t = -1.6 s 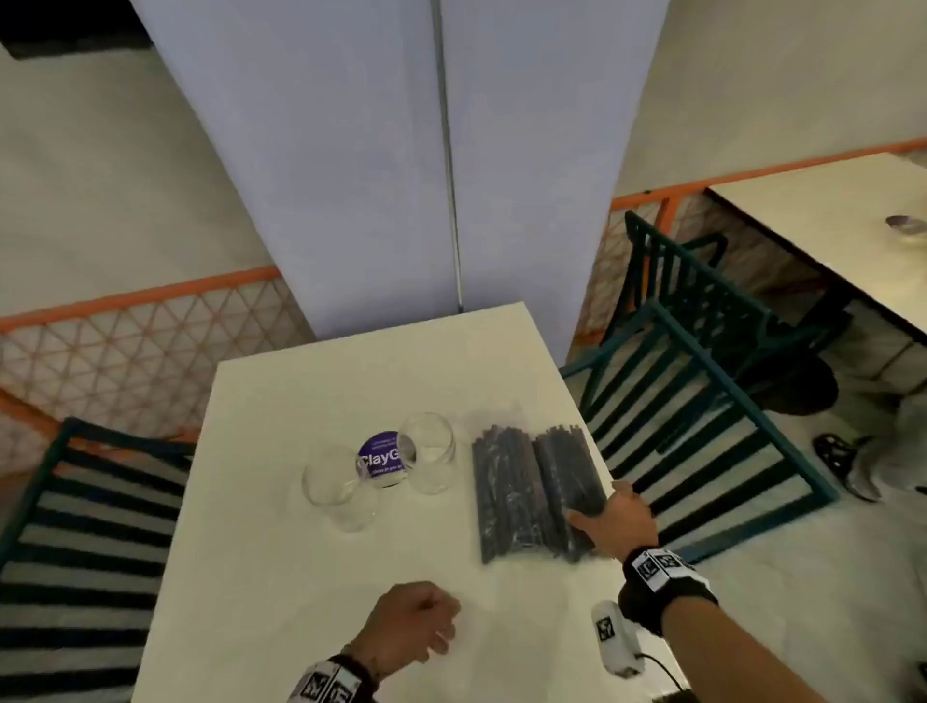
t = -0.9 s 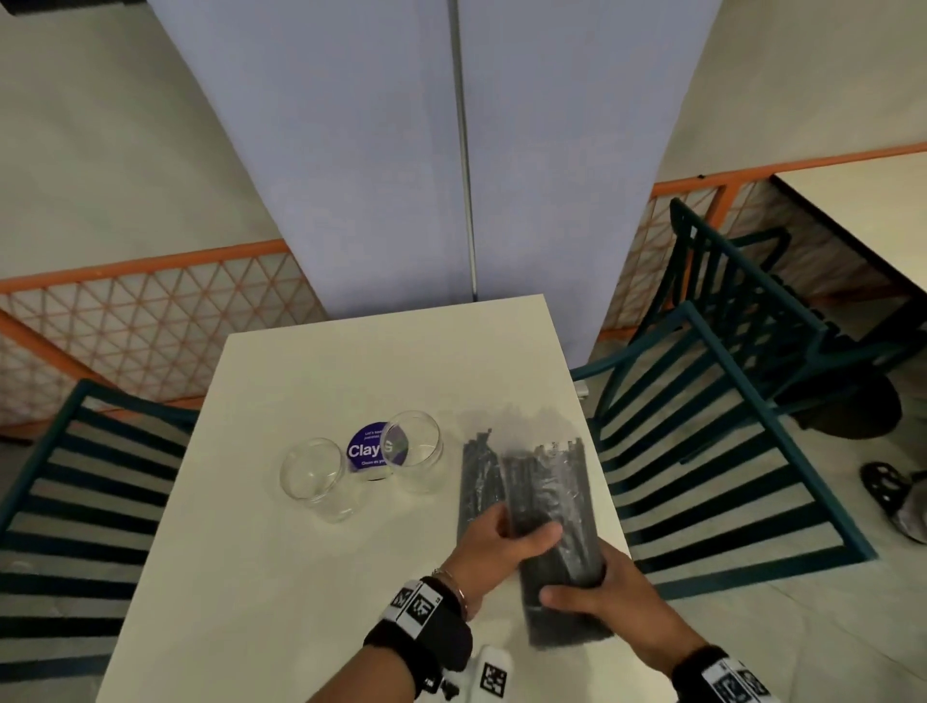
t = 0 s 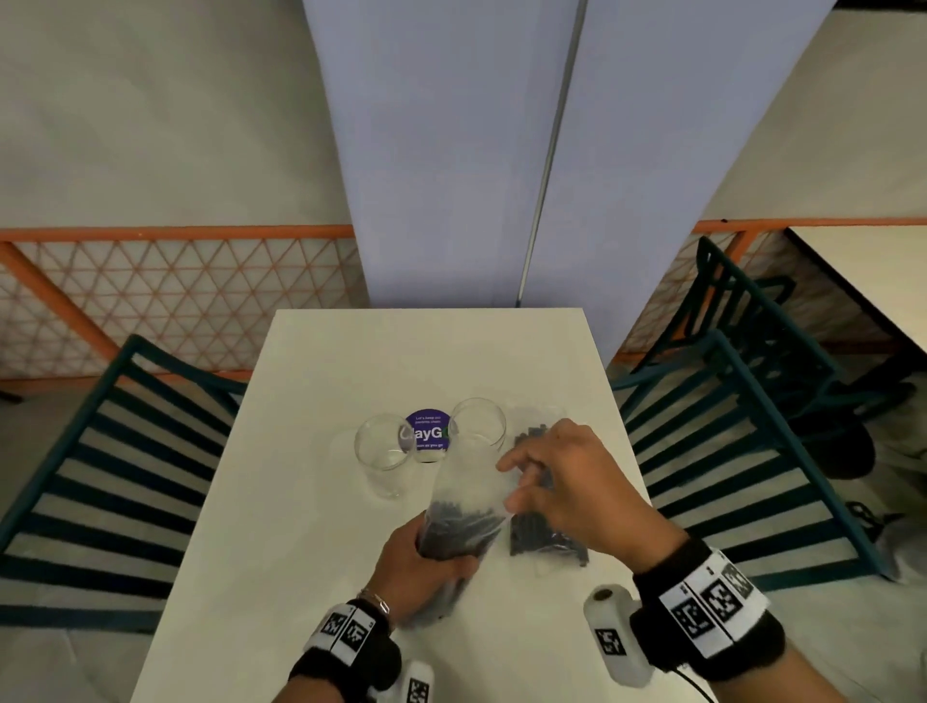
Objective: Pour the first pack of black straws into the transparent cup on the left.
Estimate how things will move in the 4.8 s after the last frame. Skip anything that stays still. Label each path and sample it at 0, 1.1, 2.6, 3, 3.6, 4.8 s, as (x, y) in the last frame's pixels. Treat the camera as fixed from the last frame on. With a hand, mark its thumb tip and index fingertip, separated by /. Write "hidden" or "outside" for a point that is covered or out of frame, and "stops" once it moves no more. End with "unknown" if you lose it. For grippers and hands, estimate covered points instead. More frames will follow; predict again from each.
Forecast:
bundle of thin black straws: (450, 552) (425, 525) (437, 522) (439, 528) (445, 527) (493, 534)
narrow clear plastic bag: (462, 522) (421, 525) (436, 539) (438, 551) (441, 551) (421, 659)
left hand: (477, 573)/(460, 535) (454, 561)/(430, 522) (479, 557)/(443, 516) (474, 554)/(450, 523) (453, 570)/(448, 559) (464, 586)/(454, 545)
right hand: (502, 501)/(497, 476) (435, 518)/(388, 481) (428, 533)/(434, 528) (417, 581)/(445, 512) (412, 550)/(437, 513) (457, 595)/(415, 524)

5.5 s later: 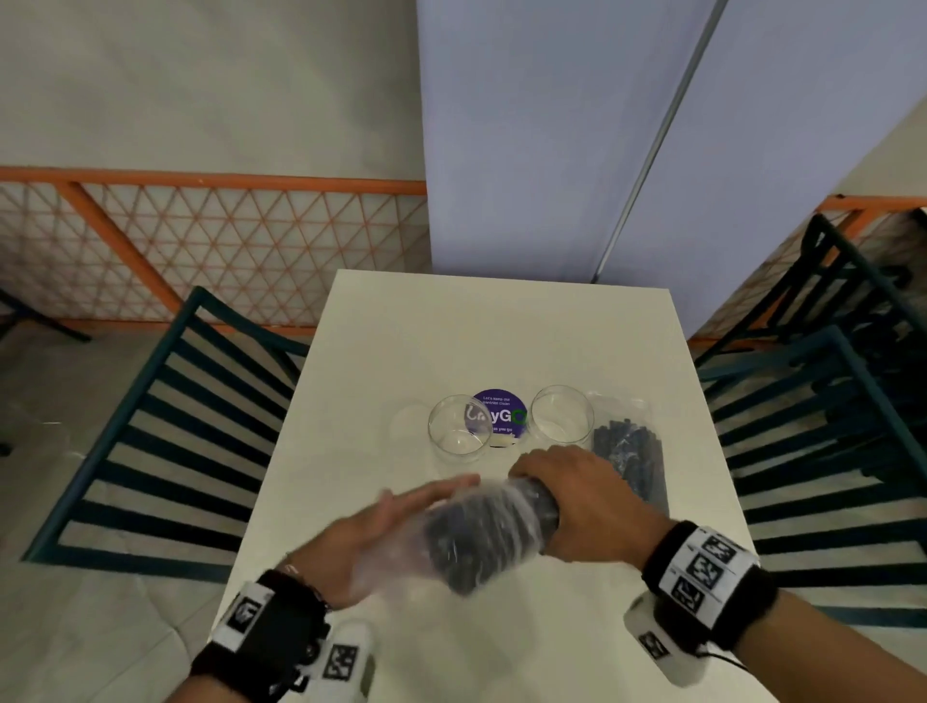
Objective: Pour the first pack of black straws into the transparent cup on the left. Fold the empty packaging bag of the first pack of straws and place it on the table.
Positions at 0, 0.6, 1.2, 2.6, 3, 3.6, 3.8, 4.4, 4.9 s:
bundle of thin black straws: (495, 528) (405, 351) (429, 370) (454, 392) (471, 407) stops
narrow clear plastic bag: (456, 539) (375, 321) (405, 340) (432, 285) (302, 244) (555, 303) (639, 315) (590, 364) (575, 429)
left hand: (432, 502)/(472, 491) (437, 349)/(416, 334) (459, 363)/(428, 346) (416, 247)/(418, 245) (195, 169)/(224, 179) (468, 372)/(410, 309) (497, 407)/(445, 359) (482, 377)/(462, 343) (447, 335)/(466, 347)
right hand: (526, 541)/(516, 497) (408, 425)/(427, 379) (415, 436)/(451, 396) (427, 443)/(464, 395) (467, 420)/(528, 324) (647, 339)/(631, 332) (735, 348)/(711, 342) (707, 392)/(672, 387) (696, 409)/(661, 412)

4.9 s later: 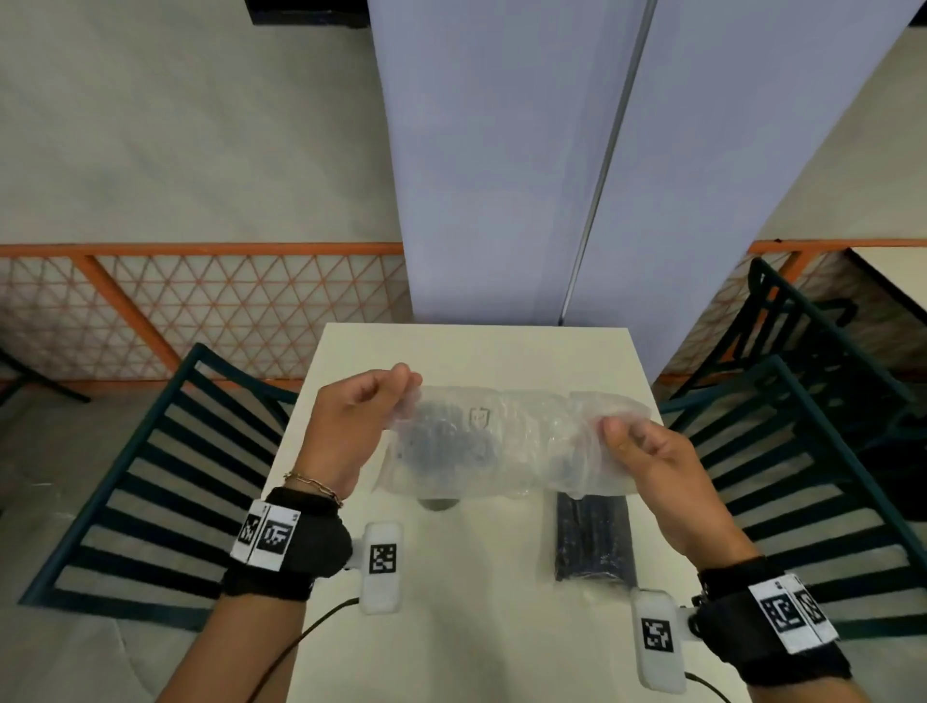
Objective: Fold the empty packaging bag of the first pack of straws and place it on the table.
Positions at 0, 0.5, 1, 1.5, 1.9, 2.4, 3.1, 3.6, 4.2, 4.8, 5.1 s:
narrow clear plastic bag: (510, 442) (552, 455) (589, 505) (597, 554) (548, 551) (488, 530) (419, 506) (377, 494) (332, 578) (284, 593) (324, 570)
left hand: (402, 368)/(417, 378) (408, 423)/(420, 424) (445, 406)/(435, 417) (523, 477)/(524, 469) (492, 489)/(483, 479) (467, 515)/(460, 481) (320, 485)/(332, 486) (243, 468)/(284, 486) (260, 634)/(236, 602) (291, 589)/(291, 597) (319, 579)/(286, 554)
right hand: (609, 421)/(584, 426) (665, 430)/(646, 450) (697, 454)/(677, 466) (640, 498)/(628, 452) (555, 472)/(559, 460) (493, 448)/(488, 445) (547, 449)/(534, 460) (506, 460)/(498, 468) (449, 534)/(444, 531) (410, 519)/(412, 521) (499, 560)/(510, 549)

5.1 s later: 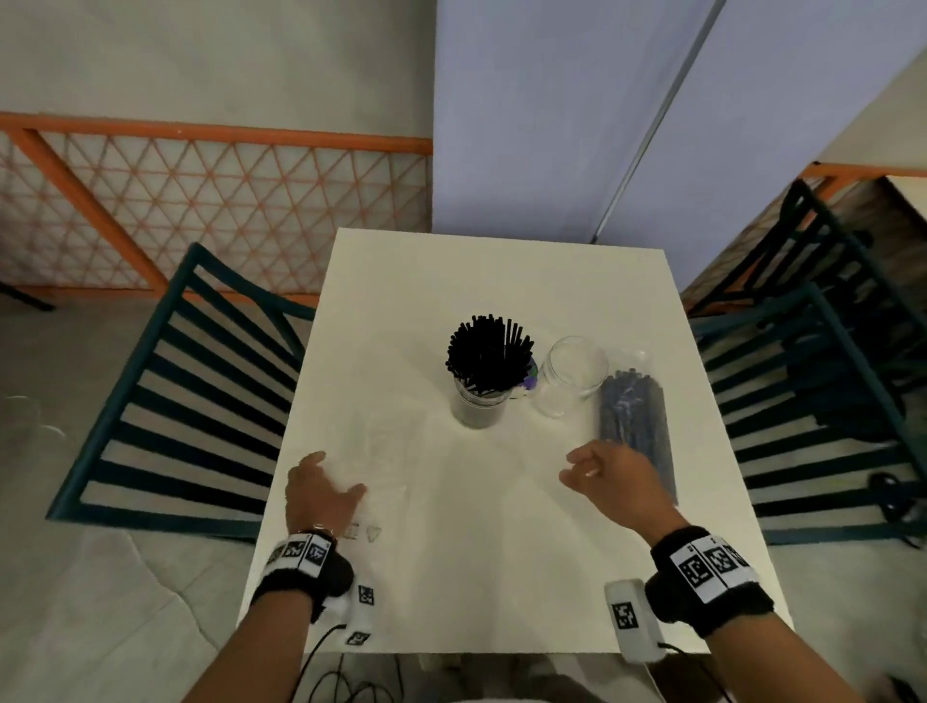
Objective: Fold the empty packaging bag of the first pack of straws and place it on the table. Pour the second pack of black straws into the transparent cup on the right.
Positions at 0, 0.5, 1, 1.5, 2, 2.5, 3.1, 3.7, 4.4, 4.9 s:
narrow clear plastic bag: (377, 486) (402, 496) stops
wide clear zip bag of thick black straws: (634, 425) (639, 423) (678, 446) (689, 465) (636, 482) (619, 481) (623, 510) (628, 503) (636, 498) (627, 500)
left hand: (366, 493)/(327, 469) (391, 507)/(374, 497) (646, 514)/(607, 482) (690, 483)/(676, 453) (627, 508)/(605, 468) (556, 440)/(559, 427) (574, 450)/(577, 438) (566, 450)/(579, 448) (545, 445)/(554, 438) (549, 459)/(559, 449)
right hand: (561, 476)/(570, 466) (610, 464)/(683, 457) (658, 507)/(665, 476) (780, 459)/(699, 457) (756, 391)/(728, 386) (750, 424)/(730, 413) (578, 464)/(574, 435) (617, 451)/(614, 452) (790, 481)/(786, 470) (673, 498)/(674, 495)

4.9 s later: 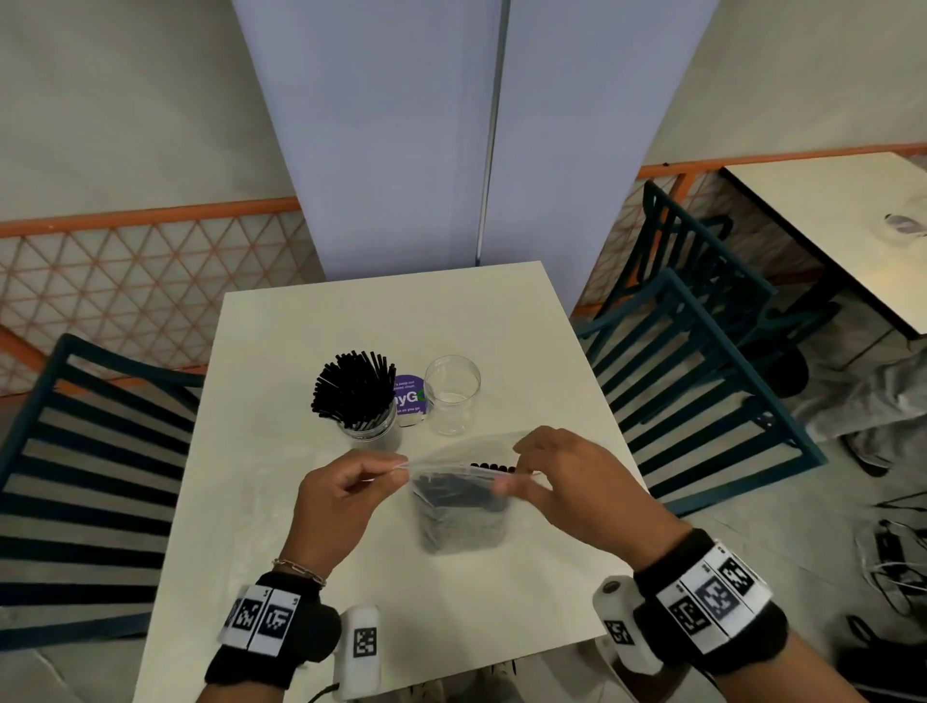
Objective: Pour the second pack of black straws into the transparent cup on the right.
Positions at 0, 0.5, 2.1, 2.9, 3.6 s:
wide clear zip bag of thick black straws: (463, 500) (468, 490) (468, 502) (487, 482) (473, 476)
left hand: (400, 478)/(403, 466) (467, 525)/(450, 485) (492, 559)/(458, 505) (511, 538)/(495, 483) (517, 515)/(475, 472)
right hand: (498, 489)/(517, 487) (498, 472)/(508, 492) (464, 516)/(458, 503) (468, 509)/(480, 491) (468, 553)/(474, 524)

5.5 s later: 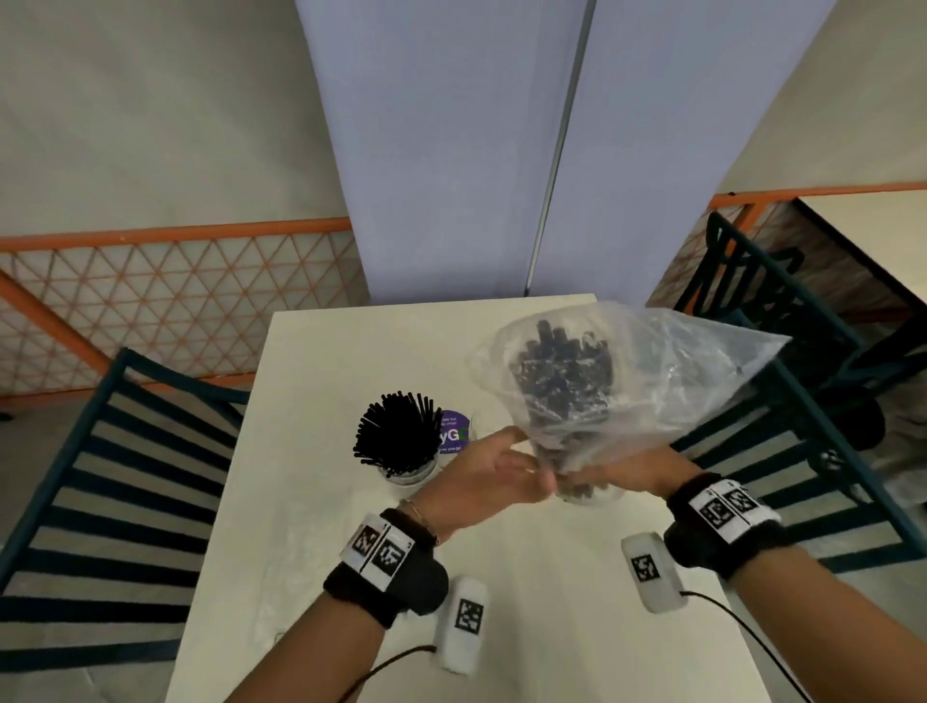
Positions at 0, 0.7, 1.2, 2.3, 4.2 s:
wide clear zip bag of thick black straws: (579, 388) (491, 337) (483, 337) (487, 341) (513, 377)
left hand: (568, 480)/(554, 451) (518, 354)/(490, 333) (509, 337)/(478, 328) (522, 345)/(481, 335) (529, 411)/(493, 377)
right hand: (551, 490)/(545, 463) (493, 424)/(492, 373) (506, 434)/(502, 361) (489, 429)/(499, 386) (497, 426)/(510, 405)

